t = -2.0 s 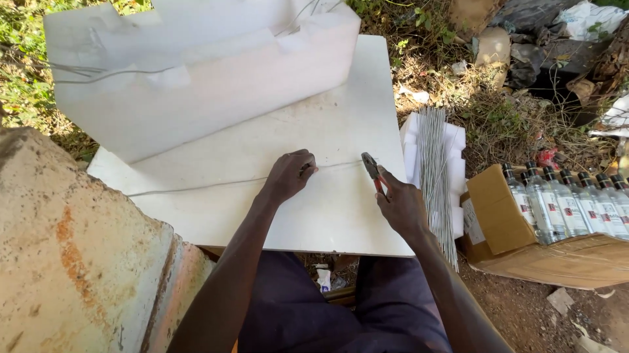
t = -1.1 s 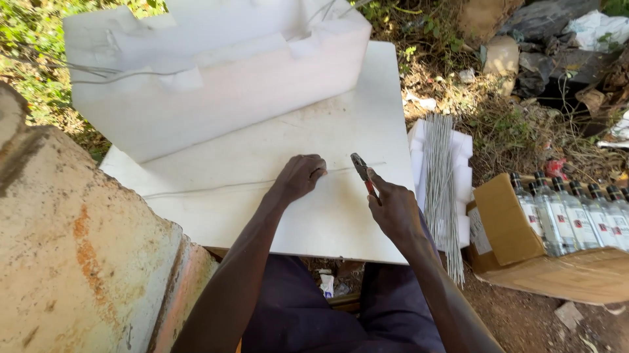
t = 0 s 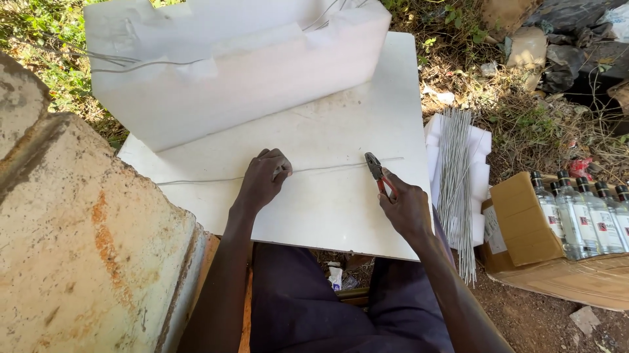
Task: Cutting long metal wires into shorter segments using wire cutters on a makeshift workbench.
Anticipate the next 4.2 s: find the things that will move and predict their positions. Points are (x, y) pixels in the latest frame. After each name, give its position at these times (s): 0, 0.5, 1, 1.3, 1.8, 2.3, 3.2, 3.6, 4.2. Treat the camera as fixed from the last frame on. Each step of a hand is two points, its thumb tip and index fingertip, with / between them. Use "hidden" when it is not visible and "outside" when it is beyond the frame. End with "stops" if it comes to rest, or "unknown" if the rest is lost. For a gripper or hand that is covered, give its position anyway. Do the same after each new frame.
red-handled pliers: (379, 174) (372, 163) (360, 167) (359, 175) (352, 174) (322, 186) (337, 181) (333, 167) (333, 175)
long metal wire: (241, 177) (245, 178) (247, 181) (259, 178) (267, 180) (273, 180) (280, 172) stops
left hand: (289, 173)/(289, 173) (296, 170)/(296, 173) (298, 172)/(297, 175) (300, 176)/(301, 175) (267, 180)/(269, 181) (268, 180)/(268, 183) (265, 177)/(265, 173) (257, 176)/(258, 177) (263, 177)/(264, 178)
right hand: (383, 197)/(384, 172) (376, 188)/(377, 160) (369, 192)/(366, 167) (367, 197)/(364, 173) (359, 197)/(356, 170) (333, 208)/(323, 183) (344, 203)/(342, 179) (339, 191)/(338, 163) (340, 197)/(338, 172)

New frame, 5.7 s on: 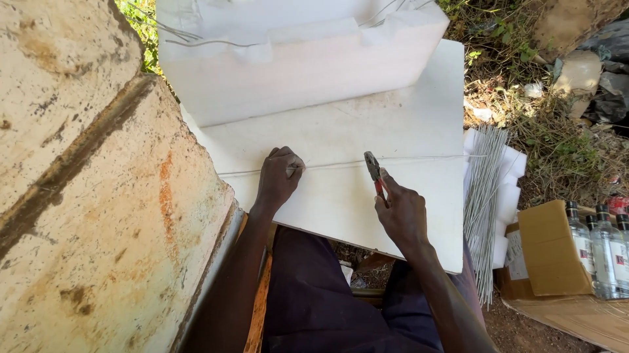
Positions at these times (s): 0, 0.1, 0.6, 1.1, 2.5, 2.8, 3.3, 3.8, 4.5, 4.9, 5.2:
red-handled pliers: (375, 176) (377, 177) (408, 165) (405, 162) (431, 185) (453, 162) (406, 184) (405, 190) stops
long metal wire: (316, 166) (316, 166) (319, 165) (319, 164) (318, 163) (320, 165) (324, 154) (431, 169) (501, 195) (505, 222) (518, 223)
left hand: (301, 168)/(303, 169) (301, 169)/(303, 169) (302, 169)/(304, 171) (305, 167)/(304, 170) (298, 166)/(300, 165) (297, 167)/(299, 169) (306, 160)/(308, 160) (426, 174)/(421, 176) (458, 226)/(461, 237) (516, 210)/(522, 217) (522, 206)/(519, 210)
right hand: (379, 199)/(381, 174) (381, 201)/(383, 176) (409, 189)/(414, 162) (409, 186)/(411, 158) (432, 208)/(442, 184) (451, 184)/(461, 162) (412, 203)/(413, 183) (486, 165)/(467, 166) (534, 163)/(530, 168) (560, 212)/(524, 216) (515, 244)/(498, 238)

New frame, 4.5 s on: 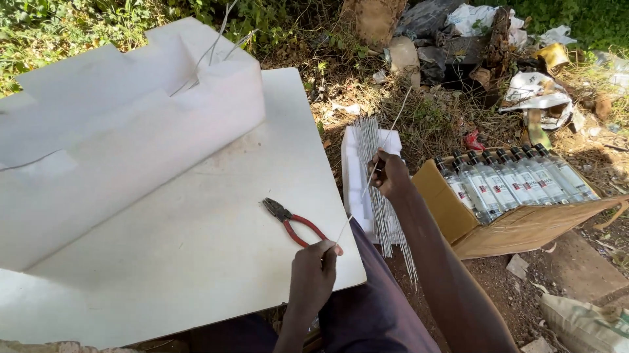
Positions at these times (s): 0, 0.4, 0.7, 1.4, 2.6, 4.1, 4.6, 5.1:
long metal wire: (362, 196) (376, 218) (389, 210) (379, 185) hidden hidden hidden hidden
bunch of bent metal wires: (199, 67) (199, 67) (199, 67) (199, 67) (199, 67) (168, 96) (164, 99) (107, 103)
left hand: (333, 247)/(341, 255) (380, 203)/(387, 206) (389, 191)/(389, 196) (380, 243)/(387, 232) (347, 221)/(352, 246) (188, 88)/(186, 86) (184, 82)/(184, 79) (155, 62)/(171, 52)
right hand: (379, 154)/(377, 160) (406, 193)/(387, 206) (390, 234)/(378, 234) (387, 222)/(379, 217) (370, 207)/(362, 205) unknown

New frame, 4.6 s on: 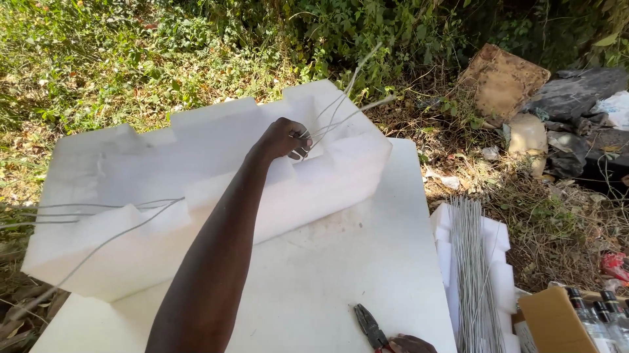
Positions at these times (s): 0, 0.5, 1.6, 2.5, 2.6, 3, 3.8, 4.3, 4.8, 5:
long metal wire: hidden hidden (228, 159) (300, 132) (305, 128) (299, 124) (292, 126) (300, 134) (296, 136) (291, 129)
bunch of bent metal wires: (285, 155) (235, 152) (241, 156) (248, 156) (249, 159) (247, 162) (241, 158) (247, 169) (240, 168) (240, 159)
left hand: (310, 144)/(310, 140) (291, 122)/(309, 114) (291, 143)/(296, 138) (285, 144)/(293, 144) (294, 138)/(293, 140) (292, 134)/(293, 139) (287, 126)/(291, 124) (293, 139)/(299, 143) (284, 137)/(294, 138) (283, 133)/(291, 128)

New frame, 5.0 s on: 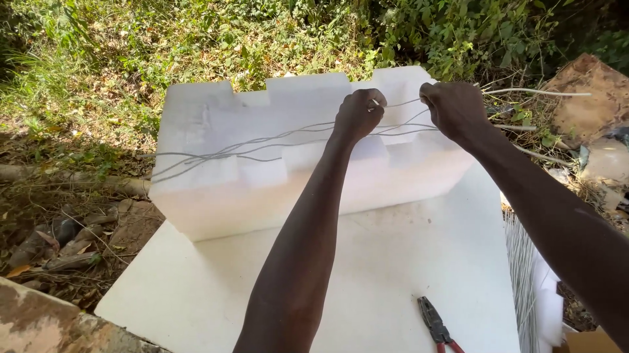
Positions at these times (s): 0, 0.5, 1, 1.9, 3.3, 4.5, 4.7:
long metal wire: (383, 107) (379, 103) (395, 84) outside (565, 270) outside outside
bunch of bent metal wires: (329, 128) (325, 120) (310, 118) (339, 143) (262, 158) stops
left hand: (377, 109)/(385, 105) (363, 110)/(371, 107) (345, 110)/(352, 101) (379, 125)/(363, 136) (404, 195)/(429, 182) (401, 341)/outside (357, 351)/outside
right hand: (428, 102)/(428, 102) (412, 127)/(415, 122) (475, 87)/(473, 80) outside (575, 309)/(549, 309) outside outside

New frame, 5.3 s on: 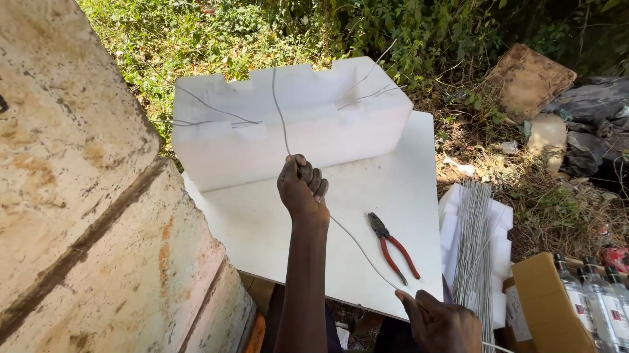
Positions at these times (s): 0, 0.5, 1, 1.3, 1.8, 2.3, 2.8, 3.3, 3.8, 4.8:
long metal wire: (346, 231) (350, 245) (348, 258) (341, 261) (352, 260) (353, 264) (352, 221) (340, 222) (323, 223) (321, 211)
left hand: (294, 159)/(304, 166) (270, 159)/(283, 172) (232, 148)/(258, 151) (206, 164)/(229, 165) (223, 134)/(238, 136) (189, 155)/(205, 158) (306, 170)/(323, 182) (312, 180)/(329, 201) (273, 181)/(290, 187) (301, 189)/(319, 203)
right hand: (401, 296)/(425, 322) (405, 306)/(433, 332) (432, 324)/(419, 313) (406, 321)/(387, 315) unknown

